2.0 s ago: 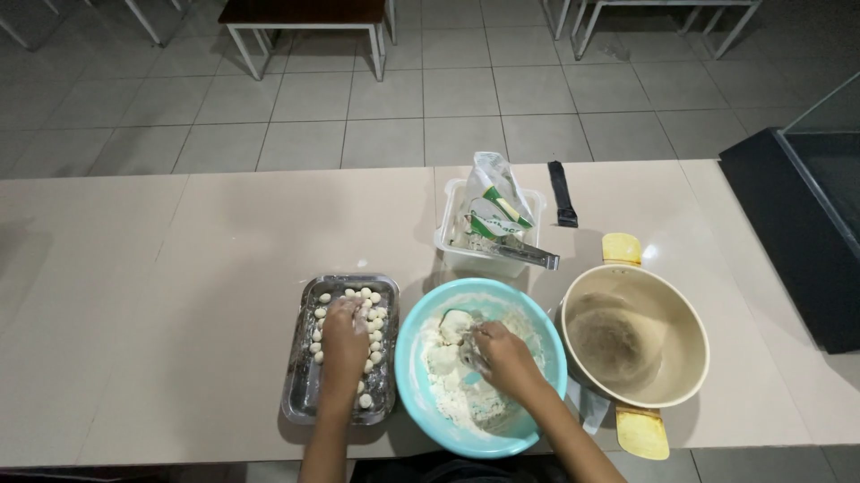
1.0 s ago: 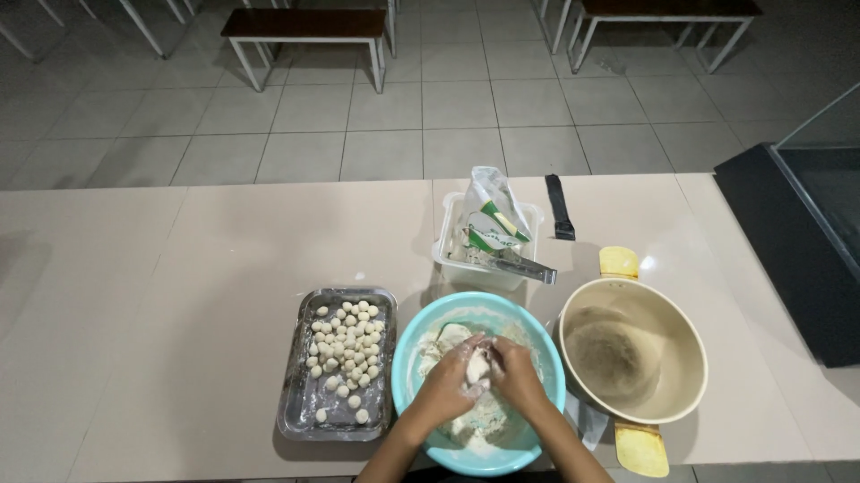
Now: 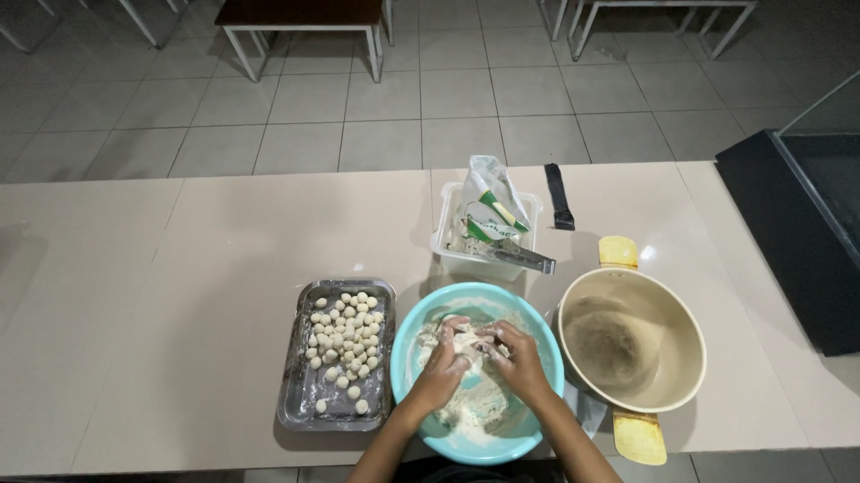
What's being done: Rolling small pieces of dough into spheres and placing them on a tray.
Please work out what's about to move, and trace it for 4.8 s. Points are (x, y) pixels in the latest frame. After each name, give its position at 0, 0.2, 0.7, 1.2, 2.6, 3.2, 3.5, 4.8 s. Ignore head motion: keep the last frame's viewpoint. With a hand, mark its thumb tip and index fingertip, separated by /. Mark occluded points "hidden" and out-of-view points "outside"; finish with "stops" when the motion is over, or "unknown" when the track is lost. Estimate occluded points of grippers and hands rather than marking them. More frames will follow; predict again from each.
left hand: (470, 357)/(466, 319) (485, 370)/(479, 326) (473, 360)/(473, 324) (478, 369)/(473, 331) (472, 352)/(465, 348) (482, 333)/(488, 321) (485, 378)/(490, 328) (467, 346)/(485, 317)
right hand: (484, 349)/(476, 330) (486, 348)/(480, 338) (483, 345)/(483, 339) (480, 354)/(475, 348) (519, 326)/(507, 314) (508, 351)/(488, 315) (459, 389)/(443, 330) (459, 363)/(436, 324)

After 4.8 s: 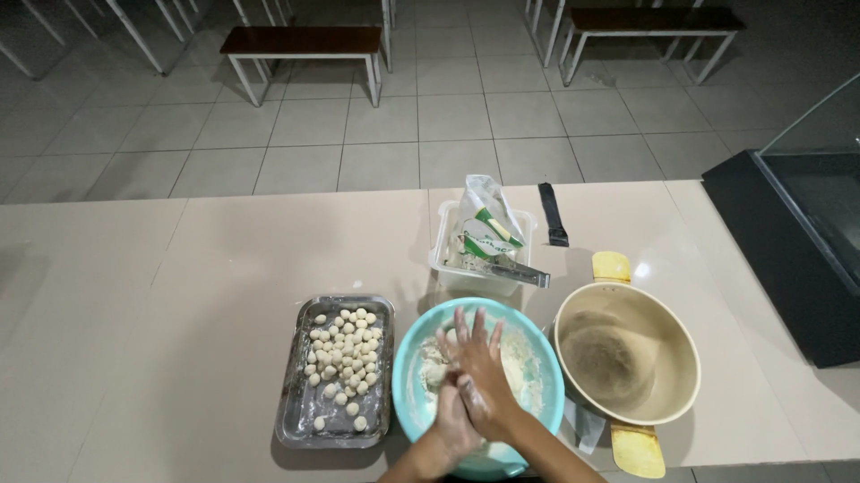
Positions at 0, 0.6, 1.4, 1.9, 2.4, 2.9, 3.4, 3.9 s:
small dough ball: hidden hidden hidden hidden hidden (463, 349) (443, 333) (461, 355)
left hand: (463, 361)/(480, 331) (462, 364)/(474, 334) (451, 353)/(481, 334) (443, 348)/(473, 326) (440, 354)/(475, 337) (451, 345)/(471, 337) (433, 332)/(448, 321) (463, 360)/(462, 349)
right hand: (454, 377)/(431, 339) (427, 392)/(417, 371) (441, 409)/(409, 369) (436, 423)/(406, 388) (431, 410)/(410, 381) (518, 332)/(498, 320) (487, 351)/(482, 341) (477, 363)/(467, 340)

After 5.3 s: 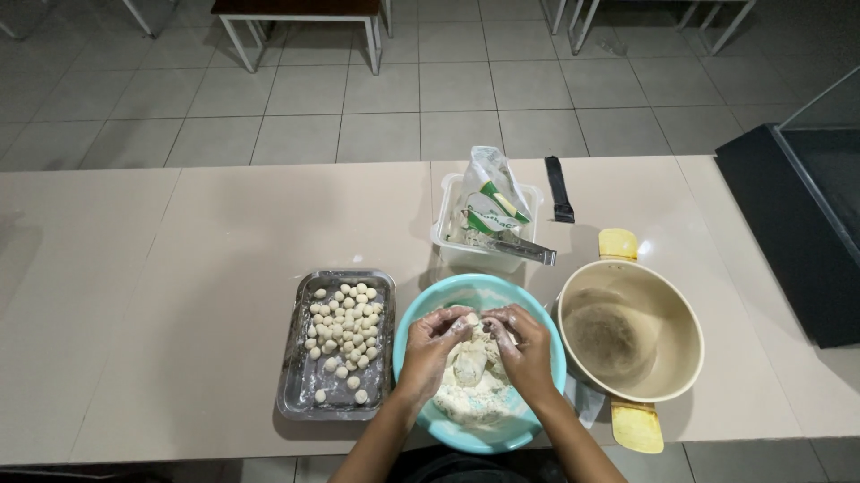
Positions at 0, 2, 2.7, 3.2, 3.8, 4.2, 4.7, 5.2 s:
small dough ball: (472, 321) hidden hidden hidden hidden (322, 378) stops
large lump of dough: (468, 365) (468, 365) (468, 365) (468, 365) (468, 365) (453, 329) (466, 325) (466, 334)
left hand: (468, 325)/(471, 311) (486, 340)/(481, 316) (444, 324)/(482, 304) (440, 321)/(484, 308) (376, 324)/(384, 321) (420, 335)/(431, 314) (454, 344)/(456, 301) (482, 352)/(480, 310)
right hand: (488, 326)/(482, 313) (446, 344)/(427, 306) (441, 373)/(410, 343) (444, 380)/(423, 348) (498, 321)/(491, 306) (461, 335)/(455, 316) (471, 336)/(466, 309) (486, 342)/(473, 319)

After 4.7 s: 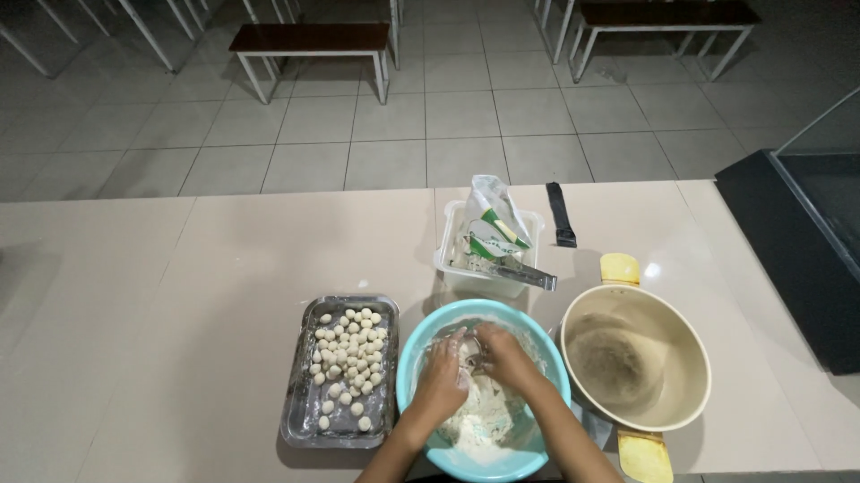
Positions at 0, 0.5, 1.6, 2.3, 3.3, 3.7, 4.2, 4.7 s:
large lump of dough: (469, 353) (469, 362) (471, 366) (478, 363) (475, 370) (474, 374) (470, 363) (448, 379)
left hand: (457, 372)/(459, 328) (486, 381)/(483, 338) (487, 377)/(478, 357) (493, 385)/(475, 339) (480, 374)/(479, 352) (475, 376)/(485, 358) (481, 360)/(474, 333) (464, 352)/(492, 338)
right hand: (475, 364)/(469, 336) (489, 370)/(476, 347) (494, 376)/(479, 357) (499, 364)/(494, 361) (493, 364)/(489, 358) (496, 364)/(495, 361) (505, 368)/(494, 361) (488, 361)/(476, 316)

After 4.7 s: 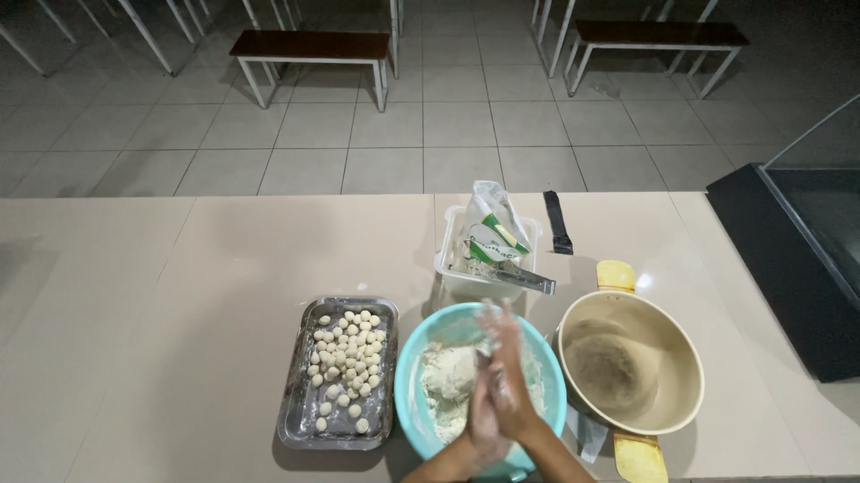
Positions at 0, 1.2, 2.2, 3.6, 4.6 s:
small dough ball: hidden hidden hidden (456, 333) (471, 355)
left hand: (464, 356)/(491, 343) (463, 359)/(498, 338) (444, 331)/(482, 311) (449, 331)/(463, 314) (473, 360)/(478, 348)
right hand: (490, 363)/(477, 319) (473, 374)/(457, 330) (441, 401)/(409, 362) (481, 375)/(476, 358) (486, 366)/(481, 356)

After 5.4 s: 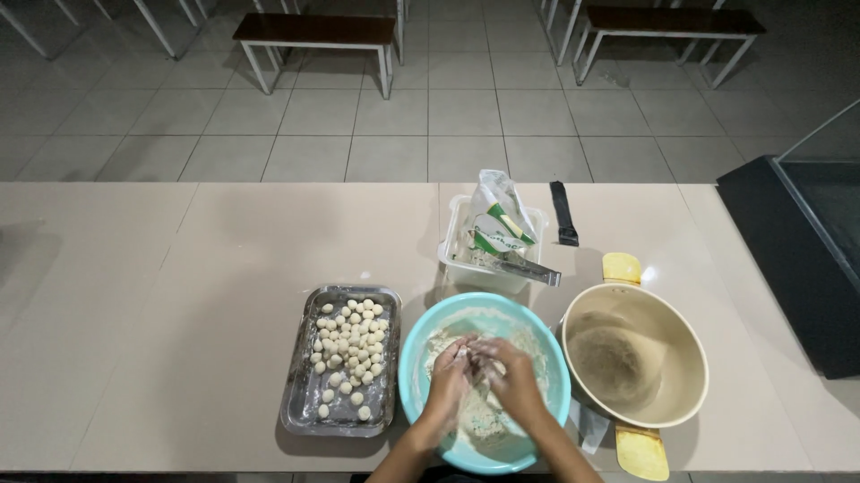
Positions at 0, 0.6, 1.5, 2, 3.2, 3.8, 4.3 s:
large lump of dough: (462, 364) (462, 364) (462, 364) (462, 364) (462, 364) (462, 364) (487, 373)
left hand: (466, 355)/(477, 338) (438, 325)/(465, 313) (447, 344)/(465, 320) (454, 352)/(483, 330) (444, 363)/(469, 360) (364, 331)/(359, 311) (469, 365)/(471, 338)
right hand: (487, 363)/(476, 350) (463, 387)/(455, 370) (467, 397)/(437, 344) (463, 378)/(439, 353) (469, 387)/(449, 335) (484, 364)/(484, 350) (481, 373)/(487, 358)

